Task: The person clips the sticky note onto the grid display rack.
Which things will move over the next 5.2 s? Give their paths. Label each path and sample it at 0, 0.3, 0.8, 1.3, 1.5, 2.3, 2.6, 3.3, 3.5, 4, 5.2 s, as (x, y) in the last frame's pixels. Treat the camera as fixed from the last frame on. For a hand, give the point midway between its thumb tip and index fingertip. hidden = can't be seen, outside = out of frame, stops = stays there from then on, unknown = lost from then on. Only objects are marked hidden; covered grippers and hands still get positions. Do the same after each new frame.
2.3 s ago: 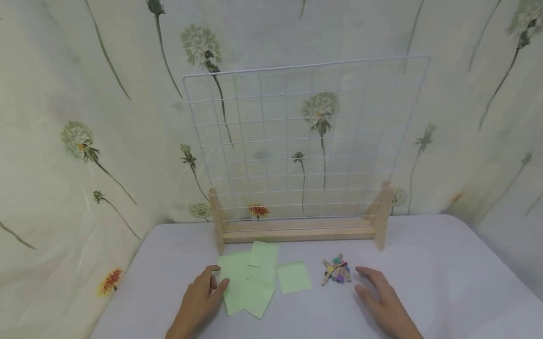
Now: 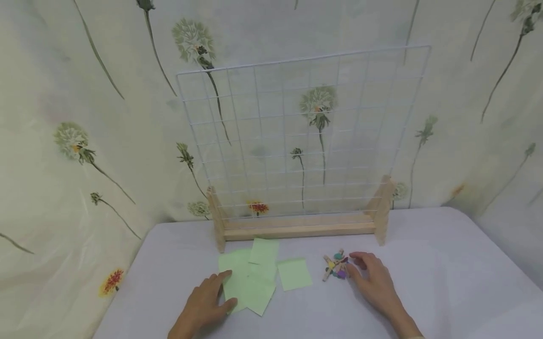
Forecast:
light green sticky note: (237, 295) (238, 295) (233, 301) (235, 274) (241, 263) (244, 257) (244, 255) (245, 243) (246, 240) (249, 229) (257, 228)
left hand: (246, 282) (245, 279) (237, 271) (236, 253) (240, 245) (245, 243) (247, 238) (249, 231) (250, 228) (253, 218) (258, 217)

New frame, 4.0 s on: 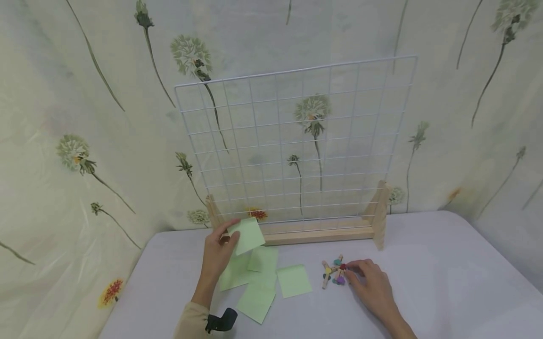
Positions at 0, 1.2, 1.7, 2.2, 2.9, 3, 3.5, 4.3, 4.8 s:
light green sticky note: (247, 235) (255, 234) (255, 233) (256, 220) (248, 211) (248, 210) (245, 189) (244, 173) (242, 168)
wooden clip with blue heart: hidden (350, 265) (349, 263) (340, 260) (331, 235) (329, 233) (325, 212) (316, 205) (317, 199)
left hand: (251, 224) (256, 223) (257, 218) (256, 204) (250, 199) (249, 198) (245, 182) (244, 169) (242, 164)
right hand: (354, 265) (356, 258) (355, 257) (349, 254) (340, 232) (339, 228) (334, 210) (325, 202) (325, 197)

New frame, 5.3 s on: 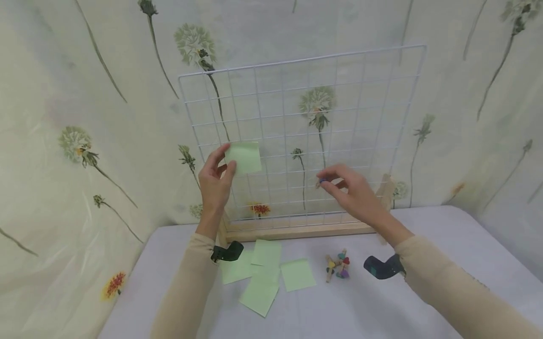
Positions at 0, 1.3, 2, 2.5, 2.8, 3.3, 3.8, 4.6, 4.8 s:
light green sticky note: (243, 158) (246, 142) stops
wooden clip with blue heart: (320, 183) (294, 159) (283, 144) (276, 135) (268, 131) (261, 127) (261, 126) (261, 118) (258, 115)
left hand: (243, 154) (244, 138) (245, 134) stops
right hand: (328, 181) (302, 160) (291, 143) (283, 135) (277, 131) (269, 127) (270, 122) (272, 117) (269, 116)

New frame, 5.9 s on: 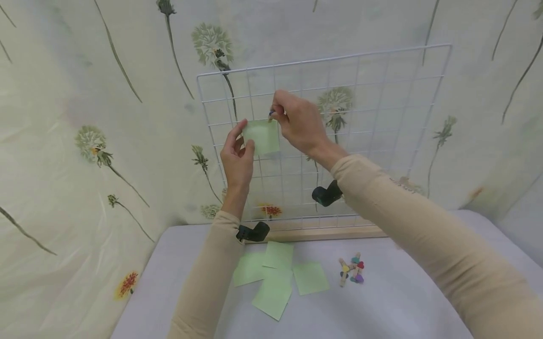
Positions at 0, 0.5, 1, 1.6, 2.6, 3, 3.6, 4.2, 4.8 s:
wooden clip with blue heart: (271, 114) (269, 112) (263, 115) stops
left hand: (260, 132) (261, 132) (260, 132) (260, 132) (262, 133) (259, 137) (260, 145) (262, 151) (265, 157)
right hand: (286, 116) (283, 111) (277, 115) (275, 117) (275, 117) (276, 120) (294, 151) (311, 161) (329, 174)

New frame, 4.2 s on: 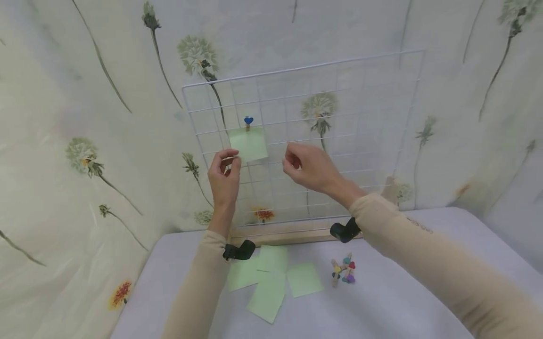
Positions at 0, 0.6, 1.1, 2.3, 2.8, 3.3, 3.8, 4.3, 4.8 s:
left hand: (250, 156) (254, 162) (256, 166) (264, 182) (273, 194) (280, 208) (289, 224) (295, 236) (300, 245)
right hand: (298, 164) (316, 176) (330, 184) (345, 205) (352, 216) (353, 225) (354, 236) (357, 243) (361, 250)

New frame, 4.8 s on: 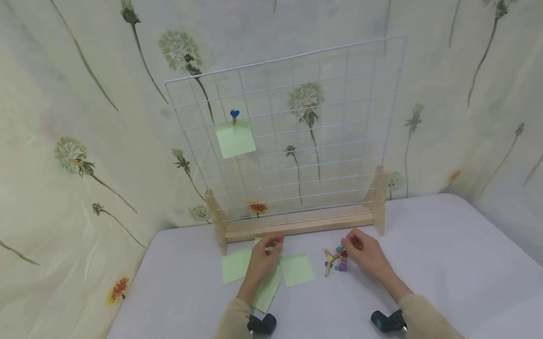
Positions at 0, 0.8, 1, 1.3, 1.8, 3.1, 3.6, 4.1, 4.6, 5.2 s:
left hand: (293, 237) (296, 244) (297, 245) (298, 246) (299, 249) (300, 254) (300, 254) (300, 253) (296, 248) (291, 247)
right hand: (352, 240) (357, 242) (357, 242) (356, 243) (355, 243) (352, 246) (352, 248) (353, 252) (353, 249) (354, 245)

